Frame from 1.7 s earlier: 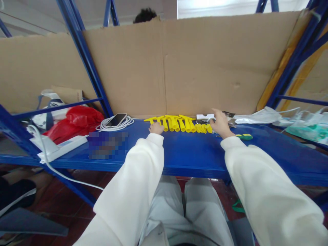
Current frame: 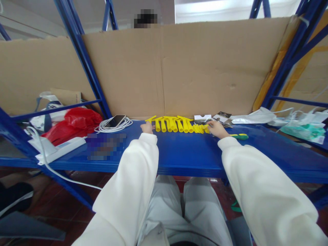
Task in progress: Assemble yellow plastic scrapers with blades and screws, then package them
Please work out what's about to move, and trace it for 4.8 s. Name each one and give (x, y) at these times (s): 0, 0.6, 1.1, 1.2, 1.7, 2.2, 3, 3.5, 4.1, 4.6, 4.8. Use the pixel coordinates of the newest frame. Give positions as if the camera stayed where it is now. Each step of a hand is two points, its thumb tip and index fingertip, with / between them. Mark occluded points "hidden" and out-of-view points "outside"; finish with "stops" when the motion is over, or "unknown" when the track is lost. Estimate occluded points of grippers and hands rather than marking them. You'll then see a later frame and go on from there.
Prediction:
yellow plastic scraper handle: (151, 122) (145, 103) (145, 102) (148, 103) (152, 105) (157, 109) (159, 112) (169, 118) (175, 124) stops
left hand: (148, 122)/(148, 120) (156, 116)/(150, 110) (156, 117)/(152, 113) (156, 116)/(153, 113) (157, 114)/(153, 114) (160, 115)/(158, 115) (162, 111)/(160, 111) (169, 118)/(169, 123) (177, 129)/(175, 125) stops
right hand: (208, 127)/(205, 124) (208, 127)/(205, 125) (208, 127)/(205, 124) (208, 127)/(205, 124) (208, 128)/(205, 125) (208, 128)/(204, 125) (214, 126)/(215, 123) (213, 125)/(215, 123) (210, 124)/(217, 128) stops

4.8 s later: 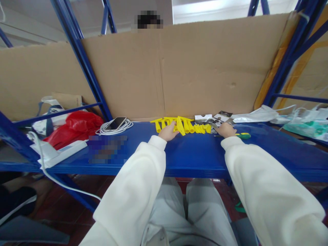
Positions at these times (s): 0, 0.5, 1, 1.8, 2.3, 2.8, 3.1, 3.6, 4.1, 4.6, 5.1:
yellow plastic scraper handle: (177, 127) (177, 127) (182, 124) (184, 127) (184, 127) (186, 127) (188, 129) stops
metal scraper blade: (215, 127) (215, 127) (197, 109) (188, 122) (188, 125) (192, 127) (194, 129) stops
left hand: (177, 132)/(177, 126) (178, 131)/(177, 127) (180, 126)/(179, 124) (183, 129)/(182, 129) (183, 130)/(182, 129) (186, 131)/(185, 130) (188, 132)/(187, 131) (188, 132)/(187, 130) (187, 132)/(193, 127) stops
right hand: (212, 126)/(219, 126) (214, 126)/(218, 126) (200, 113)/(200, 116) (190, 127)/(192, 128) (189, 131)/(190, 131) (188, 127)/(191, 129) (189, 125)/(192, 127) (191, 126)/(192, 128) (189, 125)/(192, 127) (206, 124)/(203, 123) (207, 129)/(202, 125)

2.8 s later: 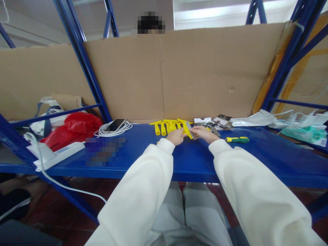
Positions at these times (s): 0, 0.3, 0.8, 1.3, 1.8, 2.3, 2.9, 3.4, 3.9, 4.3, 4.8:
metal scraper blade: (191, 130) (193, 132) (193, 132) (193, 133) (192, 133) (193, 133) (193, 133) (193, 133) (192, 133) (193, 133) (195, 139)
small yellow clamp plate: hidden hidden hidden hidden (206, 133) (204, 131) (204, 130) (207, 122) (199, 126) (198, 123) (191, 131)
left hand: (185, 134)/(184, 133) (186, 135)/(186, 134) (187, 135)/(186, 133) (186, 136)/(192, 130) (186, 135)/(191, 132) (186, 136)/(191, 132) (186, 137)/(191, 132) (186, 136)/(191, 132) (186, 136)/(191, 132) (185, 137)/(191, 132) (187, 138)/(189, 125)
right hand: (187, 130)/(190, 132) (188, 128)/(191, 130) (190, 129)/(191, 131) (188, 128)/(191, 130) (205, 127)/(202, 126) (205, 132)/(201, 128) (205, 129)/(201, 129) (208, 115)/(209, 116) (197, 128)/(197, 124) (196, 125)/(199, 124) (187, 129)/(194, 131)

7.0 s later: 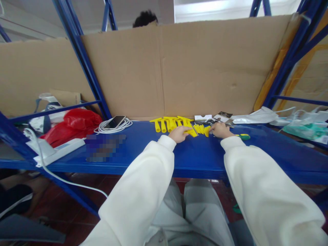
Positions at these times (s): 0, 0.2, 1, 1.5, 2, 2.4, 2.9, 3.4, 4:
yellow plastic scraper handle: (189, 133) (189, 133) (189, 133) (190, 133) (190, 133) (191, 135) (194, 137) stops
metal scraper blade: (195, 130) (195, 130) (196, 130) (196, 131) (196, 131) (197, 134) (201, 138) stops
small yellow clamp plate: (193, 131) (193, 131) (193, 132) (193, 132) (193, 132) (195, 135) (198, 137) stops
left hand: (188, 134)/(192, 129) (188, 134)/(192, 129) (188, 134)/(192, 129) (188, 134)/(193, 129) (189, 135)/(193, 130) (190, 137)/(194, 133) (193, 139)/(197, 136) stops
right hand: (214, 131)/(207, 131) (211, 131)/(205, 130) (209, 130)/(203, 129) (211, 131)/(210, 133) (212, 133)/(209, 134) (210, 132)/(208, 133) (196, 130)/(197, 131) (196, 131)/(196, 132) (197, 127)/(198, 125)

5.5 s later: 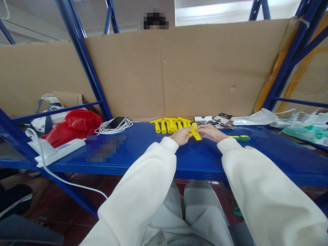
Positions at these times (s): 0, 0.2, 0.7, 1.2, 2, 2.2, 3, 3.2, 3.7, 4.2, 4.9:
yellow plastic scraper handle: (192, 133) (192, 133) (189, 128) (179, 133) (180, 138) (180, 138) (183, 139) stops
metal scraper blade: (199, 134) (199, 134) (191, 124) (181, 113) hidden hidden hidden hidden hidden hidden hidden
small yellow clamp plate: (196, 134) (196, 134) (194, 127) hidden hidden hidden hidden hidden hidden hidden hidden
left hand: (191, 135)/(194, 127) (190, 136)/(193, 127) (188, 130)/(191, 121) (185, 123)/(182, 123) (187, 130)/(185, 128) (186, 130)/(185, 128) (193, 132)/(191, 131) stops
right hand: (191, 129)/(195, 130) (191, 130)/(194, 130) (201, 121)/(201, 124) (214, 133)/(213, 133) (213, 133)/(211, 130) (211, 131)/(210, 130) (190, 129)/(193, 128) (190, 128)/(194, 129) (190, 127)/(194, 129) (191, 128)/(195, 129) (192, 127)/(193, 126)

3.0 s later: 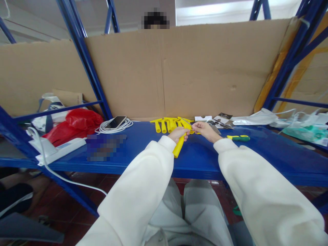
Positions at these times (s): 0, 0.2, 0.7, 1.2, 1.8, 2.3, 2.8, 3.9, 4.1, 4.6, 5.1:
green and yellow screwdriver: (236, 138) (236, 138) (236, 138) (236, 138) (236, 138) (236, 138) (236, 138) (222, 138) (219, 137) (212, 130) (210, 119)
left hand: (192, 131)/(191, 130) (192, 132)/(190, 130) (191, 132)/(189, 130) (190, 131)/(190, 130) (190, 132)/(191, 129) (191, 131)/(191, 129) (191, 131)/(191, 130) (188, 130)/(186, 127) (189, 130)/(186, 127) (187, 130)/(185, 127) (185, 129)/(184, 127)
right hand: (189, 128)/(193, 128) (190, 128)/(193, 128) (189, 127)/(194, 129) (190, 127)/(194, 128) (192, 127)/(193, 126) (191, 127)/(193, 126) (191, 127)/(193, 127) (224, 137)/(219, 137) (224, 138)/(219, 139) (212, 134)/(211, 130) (209, 111)/(214, 114)

